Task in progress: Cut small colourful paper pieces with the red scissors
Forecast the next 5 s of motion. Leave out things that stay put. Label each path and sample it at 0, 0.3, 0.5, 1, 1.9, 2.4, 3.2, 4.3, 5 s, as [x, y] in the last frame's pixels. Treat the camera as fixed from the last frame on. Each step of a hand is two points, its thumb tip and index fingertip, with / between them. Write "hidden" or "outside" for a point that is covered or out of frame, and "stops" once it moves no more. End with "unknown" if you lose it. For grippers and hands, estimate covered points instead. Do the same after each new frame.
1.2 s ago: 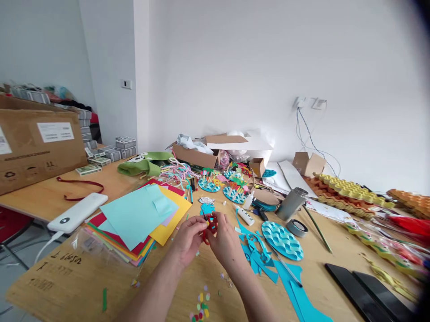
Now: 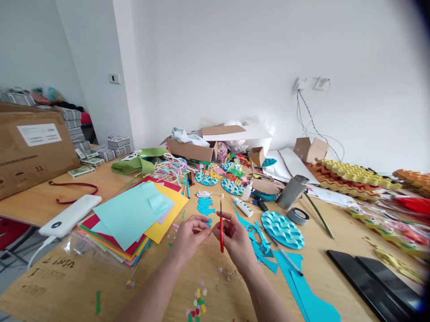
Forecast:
red-handled scissors: [222, 229] [223, 231] [222, 234] [229, 231] [217, 248] [215, 251] [215, 249] [214, 251] [216, 253]
left hand: [211, 229]/[212, 233] [211, 229]/[213, 234] [212, 233]/[212, 239] [211, 230]/[210, 236] [208, 223]/[207, 225] stops
right hand: [212, 227]/[217, 216] [214, 229]/[218, 218] [213, 230]/[216, 220] [221, 227]/[222, 216] [205, 240]/[212, 248] [202, 242]/[212, 251] stops

